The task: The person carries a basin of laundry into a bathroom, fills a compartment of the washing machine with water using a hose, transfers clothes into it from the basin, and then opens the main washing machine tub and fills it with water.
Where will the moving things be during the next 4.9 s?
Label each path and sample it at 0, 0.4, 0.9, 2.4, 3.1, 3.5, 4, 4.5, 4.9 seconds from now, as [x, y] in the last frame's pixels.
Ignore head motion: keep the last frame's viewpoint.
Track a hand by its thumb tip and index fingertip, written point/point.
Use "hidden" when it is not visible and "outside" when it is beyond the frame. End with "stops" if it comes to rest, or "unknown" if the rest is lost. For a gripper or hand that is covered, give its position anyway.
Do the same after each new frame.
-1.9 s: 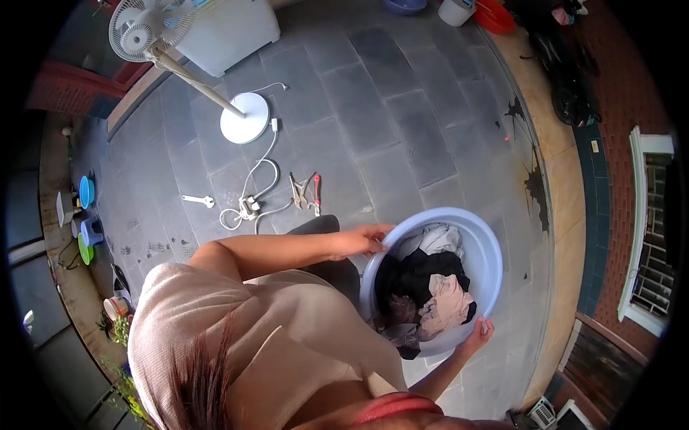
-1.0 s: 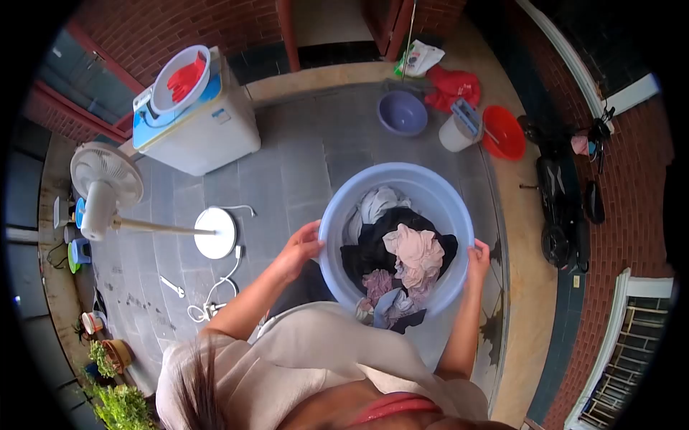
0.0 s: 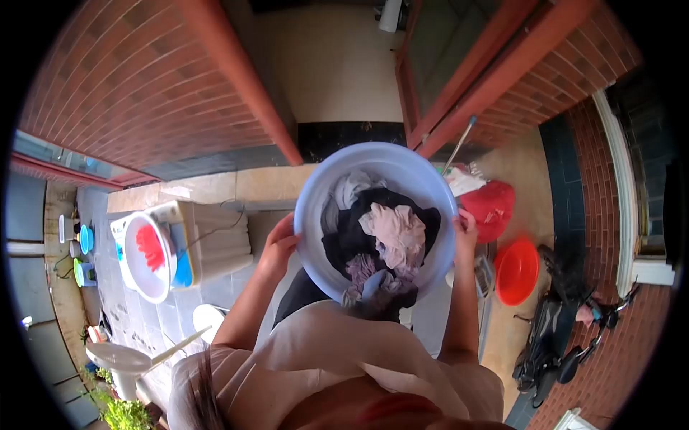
light blue laundry basin: [377, 224] [366, 114] [350, 40] outside outside outside outside stops
left hand: [298, 237]/[299, 213] [304, 118]/[304, 108] [305, 39]/[303, 39] outside outside outside outside stops
right hand: [453, 217]/[457, 210] [432, 115]/[433, 111] [400, 41]/[401, 40] outside outside outside outside outside outside

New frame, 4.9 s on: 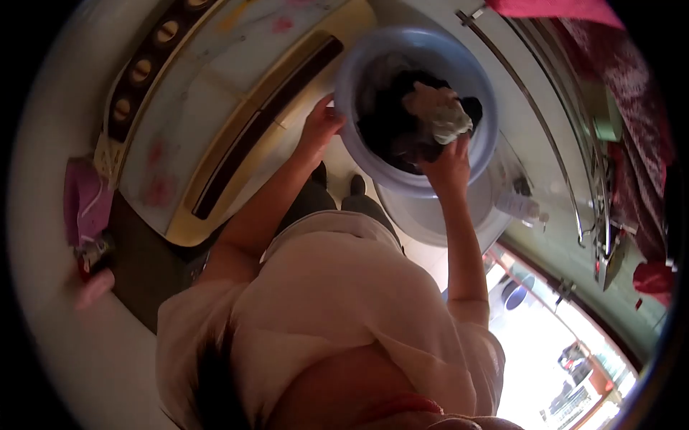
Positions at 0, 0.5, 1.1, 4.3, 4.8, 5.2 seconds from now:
yellow hairbrush: [230, 17] [230, 17] outside [175, 154] stops
white inner spin tub cover: hidden hidden hidden [311, 26] [271, 10] [273, 11]
white water hose: [111, 97] [111, 97] [111, 97] [119, 105] [129, 99] [173, 65]
left hand: [346, 117]/[340, 95] [300, 76]/[291, 53] [239, 23]/[236, 21] [122, 134]/[117, 128] [141, 121]/[142, 110] [206, 90]/[201, 73]
right hand: [423, 156]/[449, 127] [430, 144]/[459, 117] [429, 146]/[461, 118] [319, 56]/[306, 45] outside [243, 17]/[245, 0]

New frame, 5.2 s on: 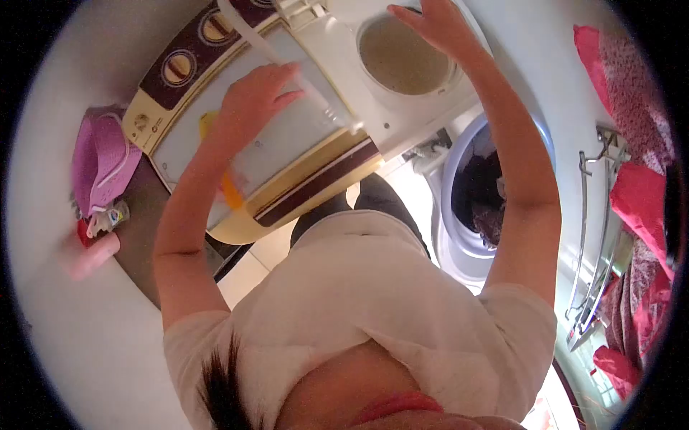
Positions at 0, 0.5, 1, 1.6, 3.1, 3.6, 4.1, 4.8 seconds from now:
white inner spin tub cover: [393, 5] outside stops
white water hose: [264, 48] [288, 24] [282, 21] [291, 25] hidden hidden [276, 16] [275, 19]
left hand: [296, 94]/[294, 66] [362, 63]/[359, 55] [380, 72]/[393, 69] [384, 74]/[385, 73] unknown
right hand: [385, 13]/outside [397, 89]/[393, 74] outside unknown

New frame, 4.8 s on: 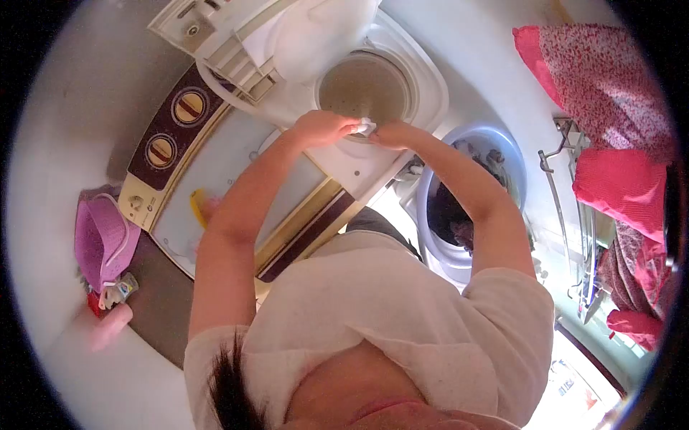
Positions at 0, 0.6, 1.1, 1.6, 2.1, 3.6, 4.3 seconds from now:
left hand: [353, 132]/[358, 124] [350, 115]/[350, 107] [354, 112]/[354, 101] [350, 119]/[348, 111] [345, 118]/[342, 113] [346, 129]/[344, 120] [340, 125]/[337, 111]
right hand: [372, 141]/[378, 139] [333, 140]/[336, 133] [332, 129]/[332, 125] [328, 132]/[329, 130] [362, 146]/[364, 136] [349, 123]/[349, 136] [342, 85]/[338, 74]

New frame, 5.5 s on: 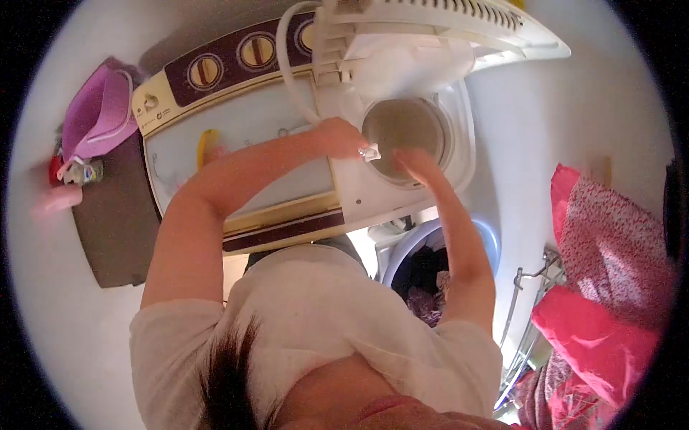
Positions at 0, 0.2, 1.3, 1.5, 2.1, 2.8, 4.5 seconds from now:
white water hose: [285, 70] [285, 73] [286, 68] [285, 61] [303, 56] [336, 57] [276, 63]
left hand: [357, 157]/[365, 146] [357, 159]/[365, 149] [360, 158]/[363, 153] [354, 159]/[351, 158] [361, 163]/[361, 160] [370, 171]/[380, 159] [353, 163]/[359, 159]
right hand: [398, 163]/[402, 160] [425, 119]/[424, 115] outside outside outside outside [496, 193]/[497, 173]

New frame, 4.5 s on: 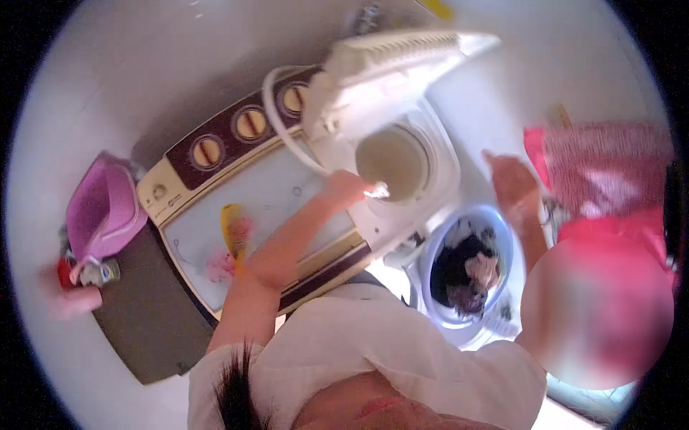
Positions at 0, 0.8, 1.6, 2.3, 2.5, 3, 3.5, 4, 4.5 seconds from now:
black garment: [452, 267] [452, 267] [452, 267] [452, 267] [452, 267] [452, 267] [452, 267] [471, 266] [493, 273]
bunch of pink and mauve clothes: [477, 277] [487, 280] [507, 287] [488, 287] [483, 286] [484, 287] [516, 309] [511, 318] [512, 309]
white water hose: [274, 124] [279, 142] [281, 143] [286, 148] [284, 147] [288, 149] [295, 156] stops
left hand: [363, 197]/[366, 192] [354, 214]/[367, 204] [358, 218]/[383, 200] [373, 210]/[384, 197] [366, 207]/[380, 194] [368, 214]/[388, 198] [450, 288]/[486, 266] [461, 288]/[483, 292] [509, 255]/[517, 249]
right hand: [496, 170]/[490, 154] [494, 281]/[507, 271] [507, 290]/[522, 284] [485, 294]/[507, 284] [469, 305]/[501, 280] [477, 298]/[498, 285] [513, 320]/[528, 311] [506, 328]/[518, 320] [505, 315]/[521, 305]

